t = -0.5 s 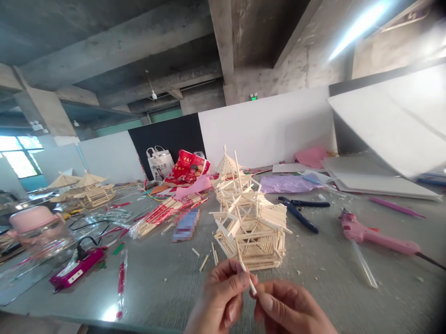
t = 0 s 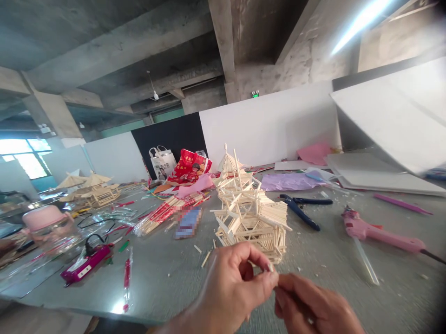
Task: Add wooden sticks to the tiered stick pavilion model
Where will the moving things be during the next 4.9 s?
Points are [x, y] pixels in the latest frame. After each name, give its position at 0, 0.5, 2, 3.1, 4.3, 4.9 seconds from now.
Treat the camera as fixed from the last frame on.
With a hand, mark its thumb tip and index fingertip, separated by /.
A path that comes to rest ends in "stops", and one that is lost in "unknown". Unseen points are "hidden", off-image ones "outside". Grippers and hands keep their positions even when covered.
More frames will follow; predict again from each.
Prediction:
short wooden stick: [272, 270] [282, 266] [242, 208] hidden hidden hidden
left hand: [280, 272]/[268, 275] [286, 258]/[275, 260] [245, 224]/[245, 228] [247, 212]/[246, 218] [209, 242]/[208, 242] [204, 263]/[203, 267]

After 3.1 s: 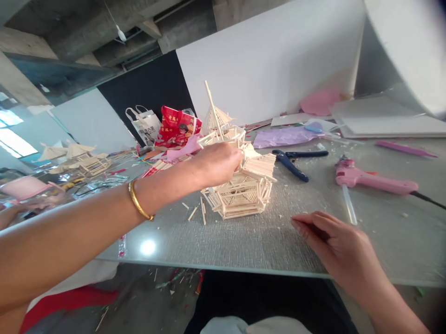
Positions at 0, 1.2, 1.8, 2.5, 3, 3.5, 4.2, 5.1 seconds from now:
short wooden stick: [192, 213] [192, 213] [194, 214] hidden hidden [233, 170] [261, 217] [244, 220]
left hand: [227, 167]/[227, 174] [193, 200]/[193, 200] [189, 218]/[190, 221] [225, 166]/[220, 175] [228, 168]/[222, 175] [229, 170]/[225, 174] [260, 221]/[254, 226] [249, 230]/[247, 232]

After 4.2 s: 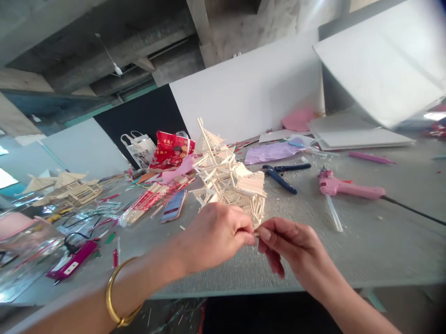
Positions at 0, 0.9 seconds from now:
short wooden stick: [256, 234] [241, 239]
left hand: [255, 238]/[251, 244] [247, 248]/[245, 250]
right hand: [262, 228]/[262, 245] [247, 235]/[253, 252]

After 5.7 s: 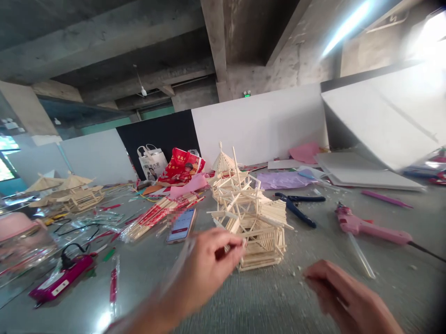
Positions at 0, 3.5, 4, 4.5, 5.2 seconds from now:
short wooden stick: [245, 242] [199, 259] stops
longer wooden stick: hidden [207, 262] [177, 233] hidden hidden
left hand: [248, 250]/[250, 255] [203, 269]/[205, 284] [187, 243]/[184, 254] [249, 220]/[246, 233] [251, 206]/[245, 215]

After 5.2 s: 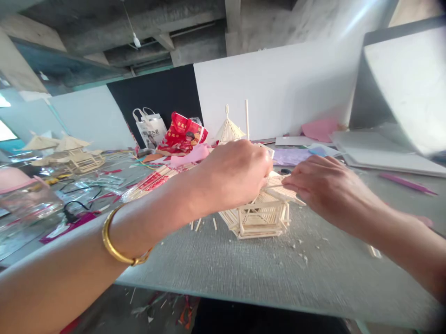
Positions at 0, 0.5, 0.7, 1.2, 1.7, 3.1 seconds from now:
left hand: [262, 175]/[253, 185] [240, 182]/[244, 186] [237, 182]/[240, 185] [232, 183]/[240, 187] [234, 183]/[241, 186] [261, 185]/[256, 193]
right hand: [295, 183]/[287, 189] [284, 185]/[287, 194] [283, 184]/[283, 192] [283, 184]/[286, 193] [284, 183]/[284, 191] [287, 184]/[287, 194]

